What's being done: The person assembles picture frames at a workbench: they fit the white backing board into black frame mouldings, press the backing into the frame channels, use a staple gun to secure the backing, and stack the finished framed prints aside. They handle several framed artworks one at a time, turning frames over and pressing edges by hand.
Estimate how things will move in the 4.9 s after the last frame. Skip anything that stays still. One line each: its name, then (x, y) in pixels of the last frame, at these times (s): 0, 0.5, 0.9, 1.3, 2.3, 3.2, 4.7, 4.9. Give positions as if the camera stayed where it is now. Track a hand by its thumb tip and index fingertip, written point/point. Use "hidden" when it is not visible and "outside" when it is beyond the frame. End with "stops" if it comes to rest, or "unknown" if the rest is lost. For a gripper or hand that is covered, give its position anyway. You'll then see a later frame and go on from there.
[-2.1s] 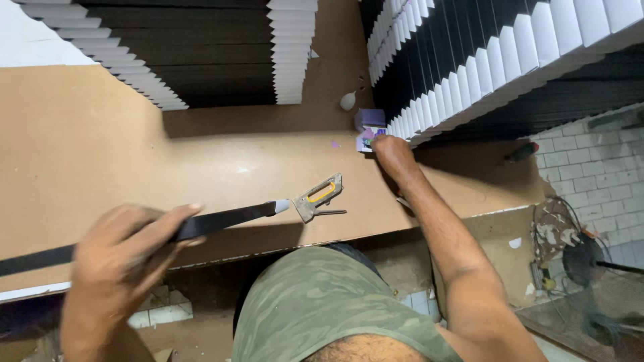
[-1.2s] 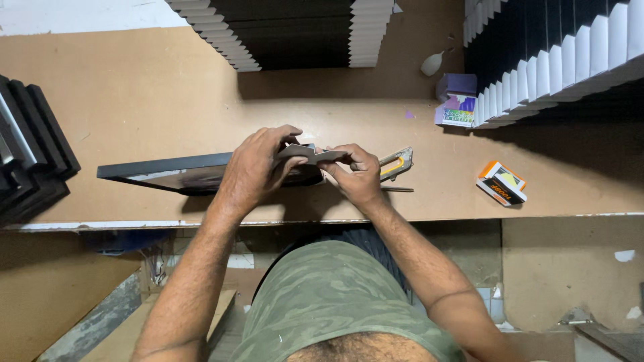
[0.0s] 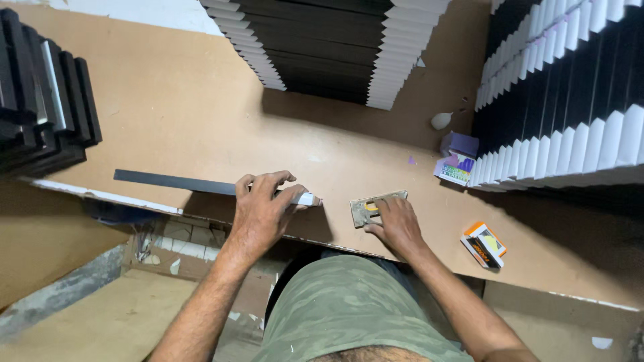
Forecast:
black framed horse print: (216, 187) (228, 209) (229, 206) (234, 209) (201, 200) (228, 194) (223, 221) (216, 225)
metal and yellow staple gun: (376, 208) (342, 217) (325, 225) (346, 208) (383, 217) (383, 217) (341, 219) (319, 239)
white cardboard corner protector: (305, 199) (309, 244) (306, 245) (304, 245) (133, 189) (150, 181) (135, 203) (128, 207)
white cardboard corner protector: hidden hidden hidden hidden (418, 168) (306, 184) (279, 265) (269, 272)
left hand: (294, 207)/(301, 190) (306, 254)/(307, 234) (303, 254)/(305, 236) (269, 247)/(263, 218) (288, 203)/(292, 183) (286, 189)/(289, 179) (281, 272)/(286, 252) (277, 278)/(281, 257)
right hand: (364, 229)/(374, 202) (350, 232)/(355, 223) (337, 226)/(328, 234) (348, 221)/(355, 208) (436, 177)/(439, 173) (314, 192)/(322, 183) (347, 237)/(341, 227) (331, 247)/(325, 241)

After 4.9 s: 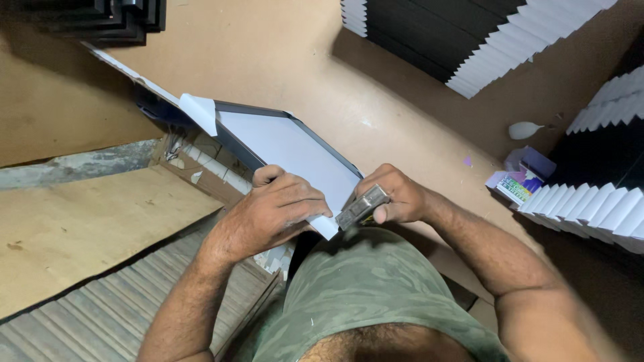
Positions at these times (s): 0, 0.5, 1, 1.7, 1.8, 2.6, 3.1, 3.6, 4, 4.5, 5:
black framed horse print: (280, 159) (278, 153) (224, 41) outside outside outside outside outside stops
black framed calligraphy print: hidden hidden hidden hidden hidden hidden hidden outside outside (121, 38) (264, 118)
metal and yellow staple gun: (362, 207) (365, 187) (430, 188) (435, 194) stops
white cardboard corner protector: (199, 111) (202, 107) (204, 42) outside outside outside outside outside stops
white cardboard corner protector: (324, 226) (327, 220) outside outside outside outside outside outside outside hidden hidden
left hand: (314, 230)/(326, 213) (312, 227)/(326, 204) (144, 14)/(131, 6) outside outside outside outside outside outside (67, 28)/outside (235, 105)/(241, 72)
right hand: (379, 221)/(368, 211) (370, 197)/(375, 196) (390, 174)/(406, 167) (316, 153)/(349, 137) (318, 153)/(350, 136) (317, 150)/(349, 135) (316, 151)/(348, 134) (329, 136)/(351, 123) (207, 56)/(214, 40) (180, 37)/(186, 29) (365, 164)/(369, 148)

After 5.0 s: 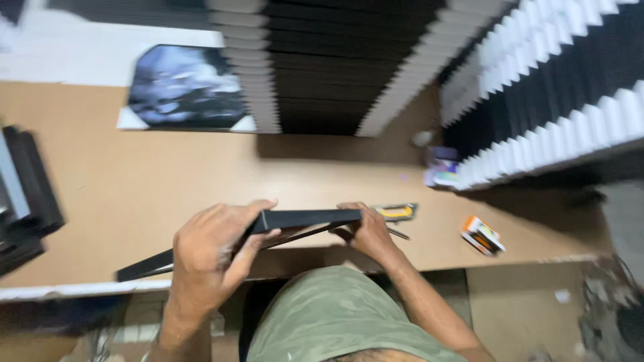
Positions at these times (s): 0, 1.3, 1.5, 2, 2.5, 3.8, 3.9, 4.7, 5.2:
black framed calligraphy print: (257, 233) (280, 230) (279, 229) (280, 232) (307, 238) (277, 218) (272, 219) (274, 218) (271, 230)
metal and yellow staple gun: (394, 214) (394, 214) (394, 214) (394, 214) (394, 214) (375, 233) (369, 232) (395, 233) (398, 228)
white cardboard corner protector: hidden (364, 196) (352, 203) (357, 204) (343, 227) (357, 223) (354, 224) (355, 223) (373, 201)
left hand: (262, 233)/(259, 205) (362, 218)/(354, 189) (351, 209)/(348, 186) (343, 213)/(348, 204) (331, 236)/(342, 217) (363, 231)/(357, 219) (360, 234)/(354, 222) (313, 263)/(298, 252) (248, 319)/(244, 301)
right hand: (343, 222)/(338, 209) (376, 207)/(378, 200) (353, 213)/(356, 204) (355, 212)/(358, 204) (328, 220)/(314, 219) (375, 241)/(388, 238) (368, 239)/(382, 237) (408, 214)/(419, 207) (448, 179)/(445, 179)

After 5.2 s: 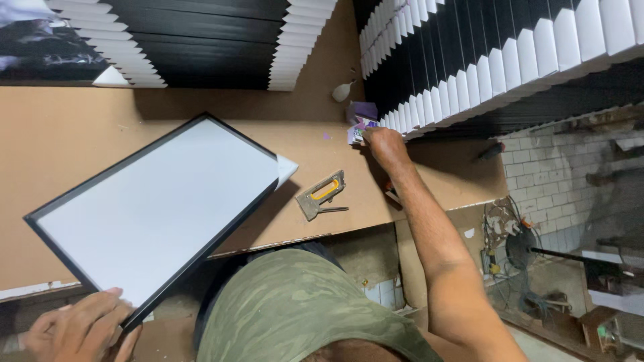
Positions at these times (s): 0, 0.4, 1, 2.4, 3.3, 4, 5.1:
black framed calligraphy print: (159, 216) (162, 248) (96, 253) (184, 238) (161, 223) (162, 220) (196, 259)
metal and yellow staple gun: (322, 195) (322, 195) (322, 195) (319, 196) (274, 220) (333, 211) (333, 211)
white cardboard corner protector: (286, 169) (282, 180) hidden (191, 138) (143, 136) (151, 125) hidden
white cardboard corner protector: hidden hidden (238, 155) (271, 217) (261, 211) (275, 204) hidden
left hand: (133, 329)/(123, 310) (101, 283)/(75, 262) (216, 214)/(160, 154) (277, 238)/(267, 225) (274, 217)/(265, 212) (213, 310)/(208, 299) (286, 211)/(254, 171)
right hand: (367, 138)/(363, 138) (364, 134)/(366, 135) (267, 165)/(271, 142) (320, 218)/(316, 193) (275, 222)/(289, 213) (365, 136)/(363, 135) (364, 158)/(362, 147)

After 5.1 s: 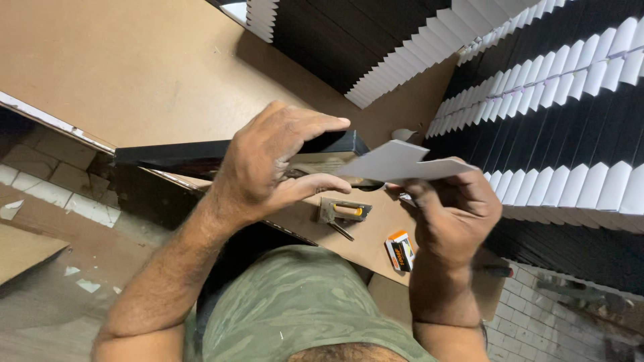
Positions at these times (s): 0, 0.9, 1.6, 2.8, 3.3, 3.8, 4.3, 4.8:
black framed calligraphy print: (241, 163) (263, 184) (225, 156) (220, 154) (230, 161) (225, 170) (242, 168) (233, 189)
white cardboard corner protector: hidden hidden (151, 103) (147, 111) (140, 110) (94, 168) (107, 166) (119, 172)
white cardboard corner protector: (402, 164) (353, 207) (317, 186) (308, 191) (352, 170) (359, 183) (366, 176) (372, 169)
white cardboard corner protector: hidden hidden hidden hidden hidden (394, 154) (326, 163) (324, 199)
left hand: (332, 177)/(337, 123) (344, 228)/(355, 182) (318, 199)/(316, 189) (255, 214)/(245, 192) (179, 239)/(178, 229) (291, 175)/(288, 130) (307, 176)/(272, 146) (309, 220)/(305, 194)
right hand: (419, 178)/(425, 166) (355, 186)/(347, 195) (332, 237)/(343, 211) (344, 209)/(361, 203) (407, 186)/(403, 182) (413, 176)/(417, 169) (344, 177)/(358, 165) (335, 195)/(334, 183)

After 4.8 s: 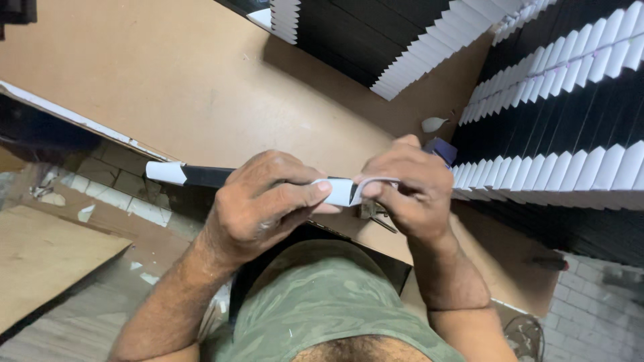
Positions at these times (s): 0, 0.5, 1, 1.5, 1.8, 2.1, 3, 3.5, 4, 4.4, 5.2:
black framed calligraphy print: (262, 183) (272, 161) (254, 137) (251, 134) (250, 136) (245, 129) outside outside outside outside outside
metal and yellow staple gun: (374, 214) (374, 214) (369, 206) (335, 193) (337, 197) (369, 189) stops
white cardboard corner protector: (166, 172) (156, 183) (233, 215) (232, 213) (231, 213) (200, 203) outside outside outside outside outside
white cardboard corner protector: hidden hidden (192, 88) (188, 87) (187, 87) (179, 69) outside outside (263, 2) stops
white cardboard corner protector: (393, 158) (400, 152) (285, 65) (281, 65) (281, 64) (276, 56) outside outside outside stops
white cardboard corner protector: (347, 190) (305, 149) (325, 183) (321, 177) (321, 181) (311, 180) outside outside outside outside outside
left hand: (334, 210)/(327, 185) (303, 165)/(303, 133) (329, 188)/(326, 185) (326, 191)/(324, 182) (322, 199)/(322, 180) (249, 189)/(262, 171) outside outside outside outside outside
right hand: (359, 186)/(357, 175) (388, 161)/(396, 162) (371, 219)/(380, 212) (327, 200)/(343, 199) (327, 200)/(345, 201) (357, 191)/(372, 184) (206, 119)/(248, 76) (206, 116)/(250, 77) (202, 111)/(248, 75) stops

